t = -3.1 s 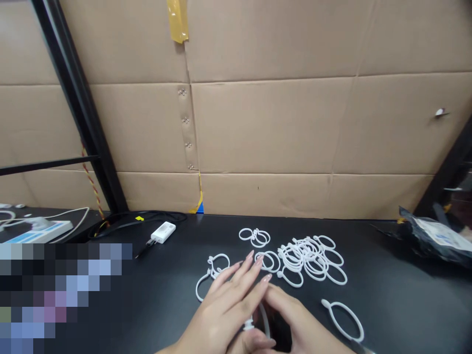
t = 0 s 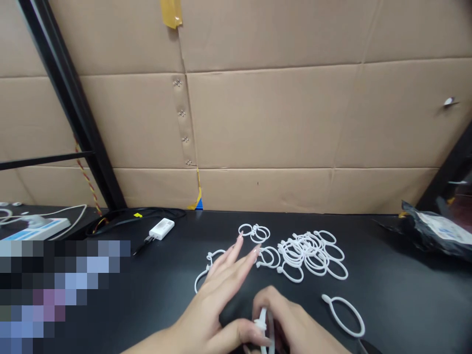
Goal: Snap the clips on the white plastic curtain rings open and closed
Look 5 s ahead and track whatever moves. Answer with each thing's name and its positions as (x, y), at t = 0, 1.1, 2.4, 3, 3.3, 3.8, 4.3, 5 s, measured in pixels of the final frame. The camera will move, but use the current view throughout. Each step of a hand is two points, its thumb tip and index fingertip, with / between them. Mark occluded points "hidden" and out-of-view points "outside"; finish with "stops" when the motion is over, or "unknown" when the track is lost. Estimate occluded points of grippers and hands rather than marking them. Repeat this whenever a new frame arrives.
white plastic curtain ring: (270, 258) (271, 257) (254, 287) (252, 284) (261, 270) (263, 273) (261, 291) (259, 295)
white plastic curtain ring: (264, 257) (264, 257) (252, 293) (243, 302) (263, 296) (277, 308) (258, 324) (243, 288)
right hand: (256, 347)/(256, 323) (276, 270)/(274, 265) (264, 290)/(267, 301) (257, 285)/(260, 297) (269, 260)/(273, 282) (272, 260)/(276, 285) (271, 275)/(279, 300) (267, 298)/(277, 327)

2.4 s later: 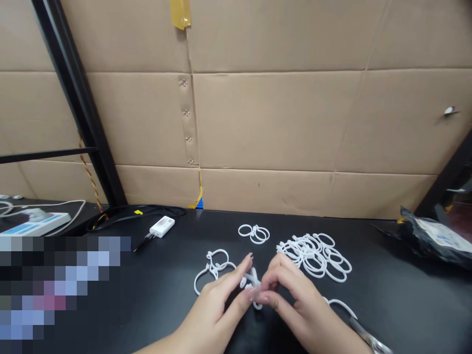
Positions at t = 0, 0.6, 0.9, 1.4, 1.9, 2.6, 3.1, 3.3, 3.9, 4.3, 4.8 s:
white plastic curtain ring: (255, 285) (253, 283) (263, 269) (265, 272) (263, 290) (261, 293) (259, 293) (265, 273) (256, 300) (250, 292) (263, 323)
white plastic curtain ring: (252, 292) (245, 300) (264, 295) (278, 306) (259, 321) (244, 286) (245, 284) (249, 276) stops
left hand: (253, 289)/(256, 258) (245, 273)/(257, 267) (264, 312)/(260, 262) (265, 307)/(274, 302) (257, 301)/(265, 313) (246, 269)/(248, 288) (235, 273)/(244, 255) (230, 268)/(241, 246) (255, 289)/(259, 267) (245, 274)/(252, 262) (260, 330)/(270, 298)
right hand: (264, 289)/(266, 301) (257, 285)/(259, 296) (270, 260)/(273, 282) (272, 261)/(275, 286) (271, 275)/(278, 300) (267, 297)/(276, 326) (262, 300)/(273, 331) (263, 283)/(271, 311) (252, 322)/(259, 339) (255, 321)/(256, 296) (254, 334)/(242, 299)

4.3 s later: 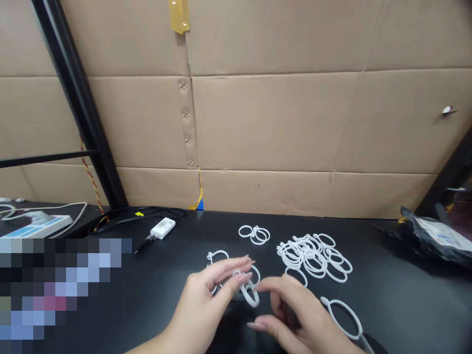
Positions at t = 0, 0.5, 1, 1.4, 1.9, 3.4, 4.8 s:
white plastic curtain ring: (249, 292) (263, 322) (266, 325) (267, 326) (268, 330) (271, 325) (273, 307)
left hand: (245, 275)/(252, 263) (259, 331)/(270, 298) (264, 345)/(266, 286) (261, 337)/(265, 281) outside/(268, 288) (255, 323)/(265, 288) (264, 325)/(250, 315)
right hand: (255, 322)/(256, 297) (254, 335)/(242, 300) (253, 346)/(250, 314) (257, 344)/(252, 317) (259, 348)/(255, 323) (264, 329)/(259, 320) (264, 313)/(260, 299)

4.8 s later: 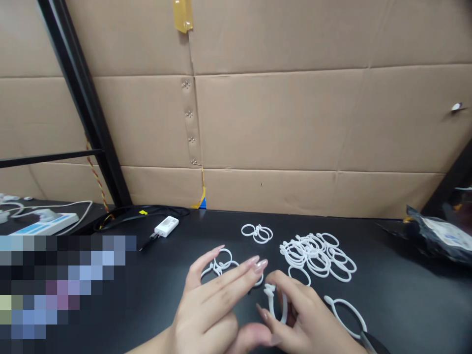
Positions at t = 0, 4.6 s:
left hand: (269, 323)/(255, 313) (284, 329)/(295, 317)
right hand: (267, 311)/(264, 297) outside

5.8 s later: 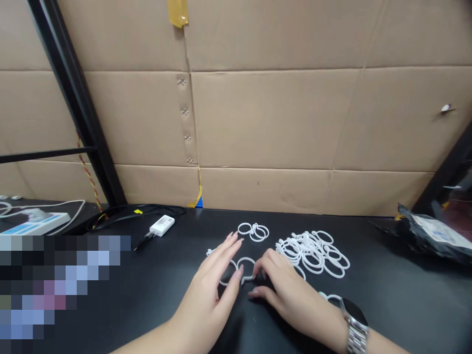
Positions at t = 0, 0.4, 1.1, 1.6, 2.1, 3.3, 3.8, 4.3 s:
white plastic curtain ring: (247, 269) (252, 275) (260, 281) (246, 295) (246, 295) (258, 335) (262, 341) (264, 345)
left hand: (237, 272)/(243, 243) (237, 273)/(244, 245) (251, 291)/(260, 259) (239, 285)/(258, 280) (235, 291)/(257, 272) (262, 349)/(275, 288) (258, 347)/(283, 306) (264, 351)/(285, 309)
right hand: (256, 288)/(256, 278) (255, 287)/(259, 284) (267, 273)/(276, 291) (255, 309)/(255, 347) (250, 290)/(266, 326) (243, 353)/(235, 286) unknown

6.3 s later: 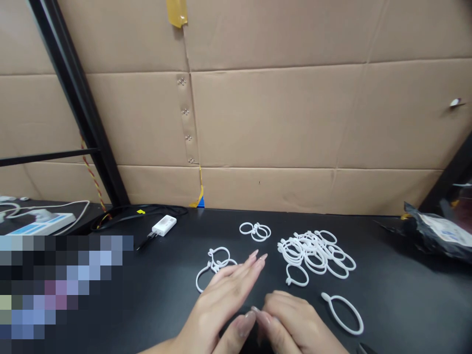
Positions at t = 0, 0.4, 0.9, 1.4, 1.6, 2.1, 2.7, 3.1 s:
white plastic curtain ring: hidden (282, 286) (335, 239) (357, 265) stops
white plastic curtain ring: (228, 271) (228, 271) (229, 266) (229, 262) (231, 270) (243, 295) (248, 305) (255, 296)
left hand: (248, 320)/(262, 267) (240, 267)/(235, 230) (242, 272)/(241, 246) (231, 246)/(242, 246) (233, 241)/(250, 250) (242, 254)/(258, 275) (252, 263)/(274, 305) (244, 260)/(260, 265)

